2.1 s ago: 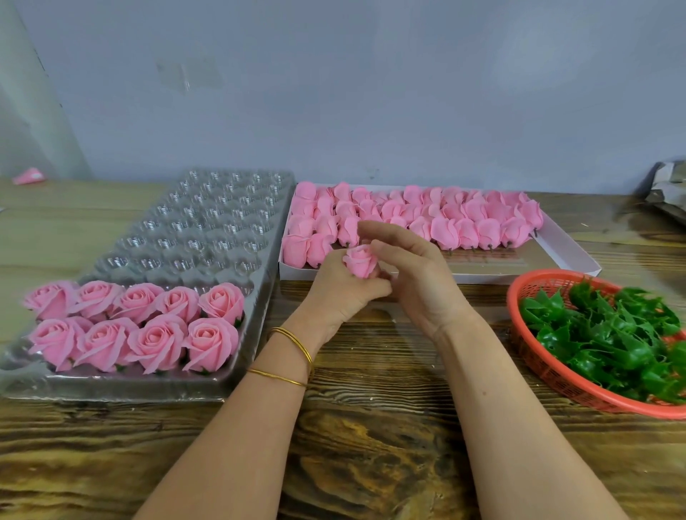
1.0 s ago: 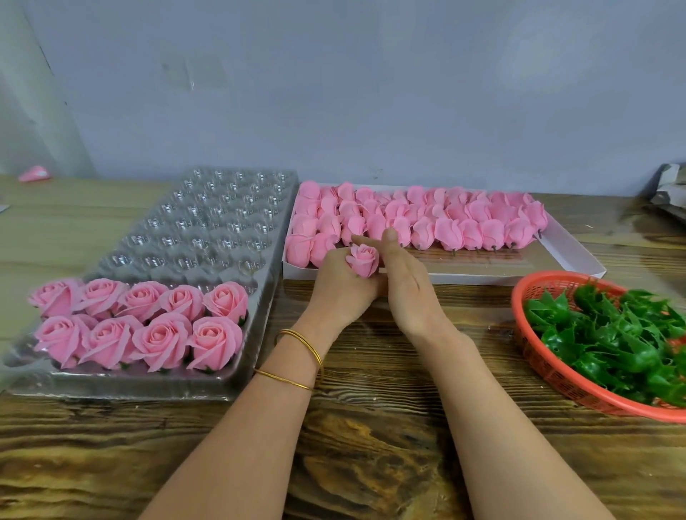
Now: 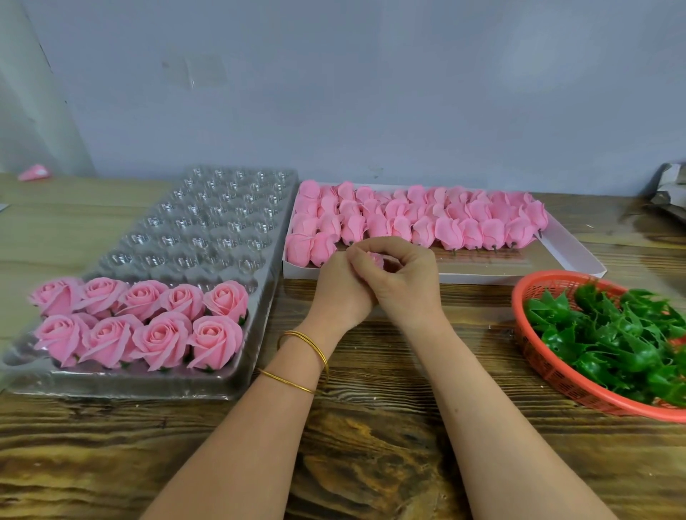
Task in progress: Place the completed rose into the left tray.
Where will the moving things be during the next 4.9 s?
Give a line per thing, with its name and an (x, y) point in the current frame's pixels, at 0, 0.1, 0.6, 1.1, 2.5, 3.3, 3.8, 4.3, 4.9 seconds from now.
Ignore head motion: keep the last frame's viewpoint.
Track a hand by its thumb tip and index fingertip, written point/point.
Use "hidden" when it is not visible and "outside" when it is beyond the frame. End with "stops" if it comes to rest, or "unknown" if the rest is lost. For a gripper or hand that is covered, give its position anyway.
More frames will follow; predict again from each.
left hand: (379, 259)/(393, 271) (377, 261)/(388, 270) (374, 258)/(389, 267) (402, 308)/(403, 294) (399, 288)/(408, 274) (397, 285)/(393, 274) (386, 281)/(390, 275) (374, 259)/(388, 276) (377, 256)/(385, 267)
right hand: (350, 254)/(350, 249) (347, 255)/(347, 246) (336, 267)/(337, 243) (386, 221)/(354, 245) (379, 228)/(351, 241) (374, 242)/(353, 244) (391, 223)/(373, 238) (351, 246)/(345, 251) (341, 253)/(339, 246)

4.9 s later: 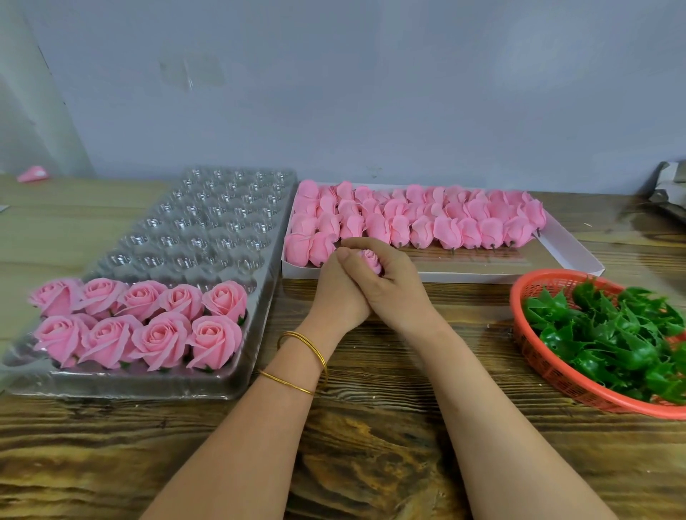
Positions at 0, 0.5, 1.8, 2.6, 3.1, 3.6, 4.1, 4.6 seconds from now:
pink soap rose: (370, 262) (371, 267) (382, 271) (369, 268) (368, 264) stops
left hand: (375, 255)/(383, 267) (399, 281)/(400, 273) (399, 326)/(399, 304) (397, 288)/(397, 284) (378, 258)/(387, 269) (374, 256)/(381, 274) (376, 255)/(382, 267) (370, 254)/(379, 272)
right hand: (339, 253)/(338, 246) (351, 253)/(347, 240) (341, 279)/(334, 269) (365, 230)/(349, 256) (351, 248)/(340, 252) (337, 258)/(339, 244) (349, 248)/(338, 246) (339, 248)/(338, 236)

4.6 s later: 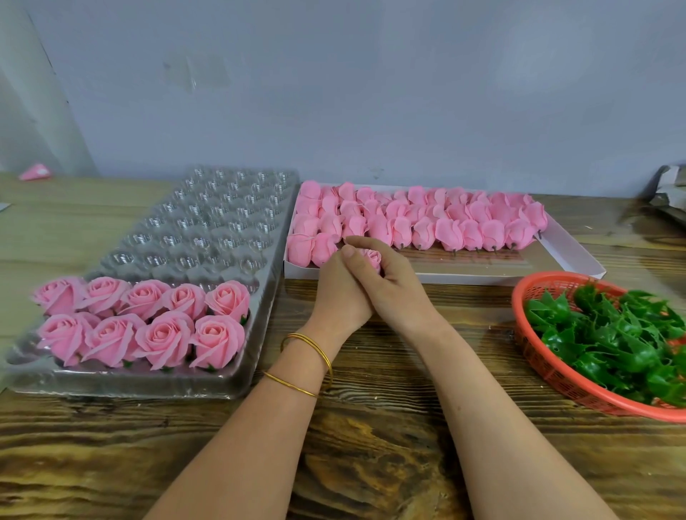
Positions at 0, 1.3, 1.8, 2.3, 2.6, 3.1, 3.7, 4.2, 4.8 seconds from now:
pink soap rose: (371, 259) (339, 245) (347, 245) (353, 247) (351, 245) (360, 237) (353, 248) (356, 254) (357, 257)
left hand: (373, 254)/(382, 273) (380, 253)/(372, 263) (388, 254)/(369, 266) (398, 257)/(381, 257) (394, 251)/(386, 233) (390, 246)/(351, 213) (383, 247)/(367, 211) (371, 249)/(373, 239) (366, 250)/(367, 253)
right hand: (342, 249)/(341, 237) (360, 278)/(347, 256) (357, 276)/(340, 258) (356, 280)/(339, 253) (354, 276)/(341, 252) (366, 270)/(355, 254) (367, 280)/(354, 255) (369, 280)/(349, 255) (364, 276)/(371, 250)

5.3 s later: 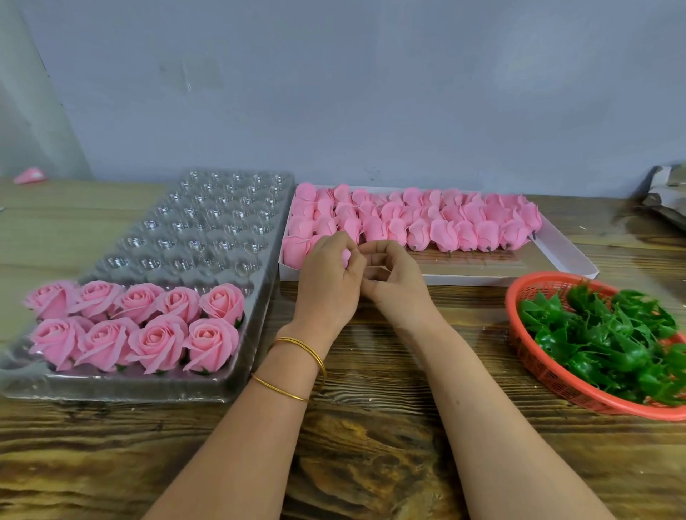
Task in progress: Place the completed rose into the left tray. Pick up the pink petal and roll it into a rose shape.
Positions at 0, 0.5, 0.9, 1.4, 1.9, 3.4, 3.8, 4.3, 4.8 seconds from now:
pink soap rose: (345, 256) (328, 232) hidden hidden hidden hidden hidden hidden (236, 277)
left hand: (352, 249)/(353, 258) (331, 224)/(334, 233) (267, 225)/(265, 230) (255, 259)/(249, 260) (247, 270)/(241, 270) (279, 280)/(234, 262) (282, 283)/(233, 264) (290, 228)/(241, 201) (352, 206)/(346, 215)

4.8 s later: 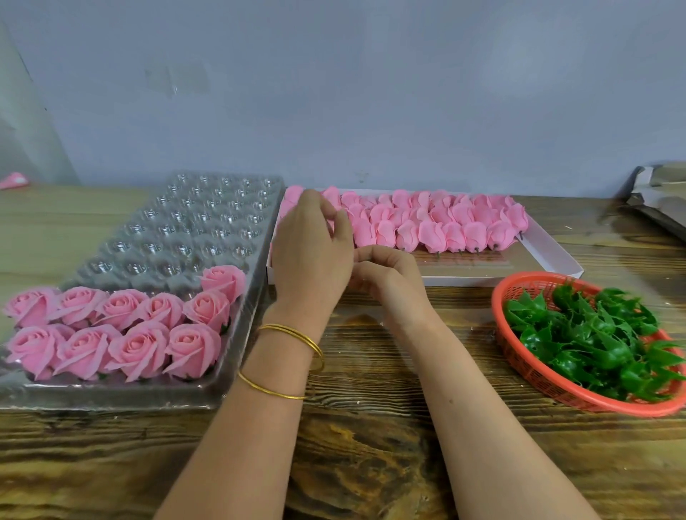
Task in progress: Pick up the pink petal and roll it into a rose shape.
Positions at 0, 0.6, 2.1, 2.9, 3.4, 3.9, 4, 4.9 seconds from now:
pink soap rose: hidden hidden (306, 251) (308, 253) (320, 249) (338, 236) (339, 234) (358, 239)
left hand: (338, 208)/(332, 218) (303, 230)/(316, 269) (251, 230)/(298, 264) (253, 230)/(291, 267) (258, 230)/(288, 266) (315, 243)/(322, 250) (322, 240)/(328, 247) (372, 258)/(379, 242)
right hand: (342, 270)/(335, 266) (356, 265)/(351, 262) (301, 256)/(314, 257) (309, 261)/(327, 250) (309, 254)/(337, 248) (336, 244)/(347, 255) (339, 247)/(348, 257) (354, 261)/(369, 263)

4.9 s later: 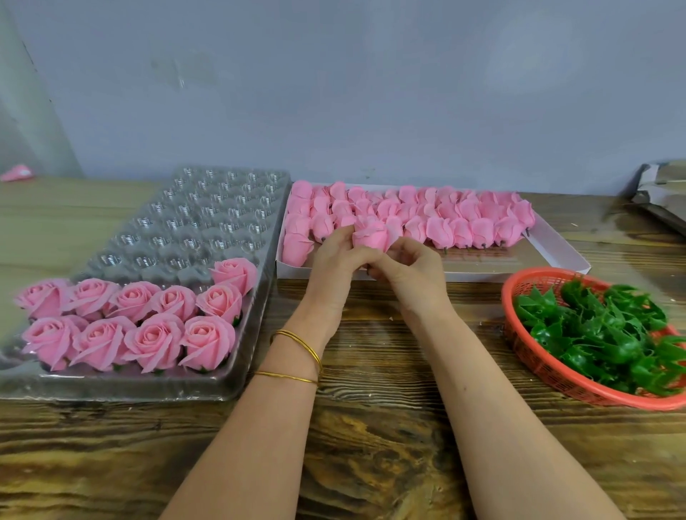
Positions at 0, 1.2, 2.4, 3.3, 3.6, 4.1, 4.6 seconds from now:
pink soap rose: (370, 234) (350, 246) (357, 255) (345, 249) stops
left hand: (385, 253)/(391, 236) (391, 251)/(389, 248) (386, 257)/(379, 257) (382, 248)/(372, 245) (381, 247)/(374, 246) (384, 244)/(379, 236) (379, 242)/(380, 240)
right hand: (364, 256)/(380, 258) (362, 275)/(351, 258) (364, 242)/(358, 248) (347, 290)/(347, 238) (348, 292)/(338, 245) (334, 287)/(346, 241) (343, 290)/(343, 246)

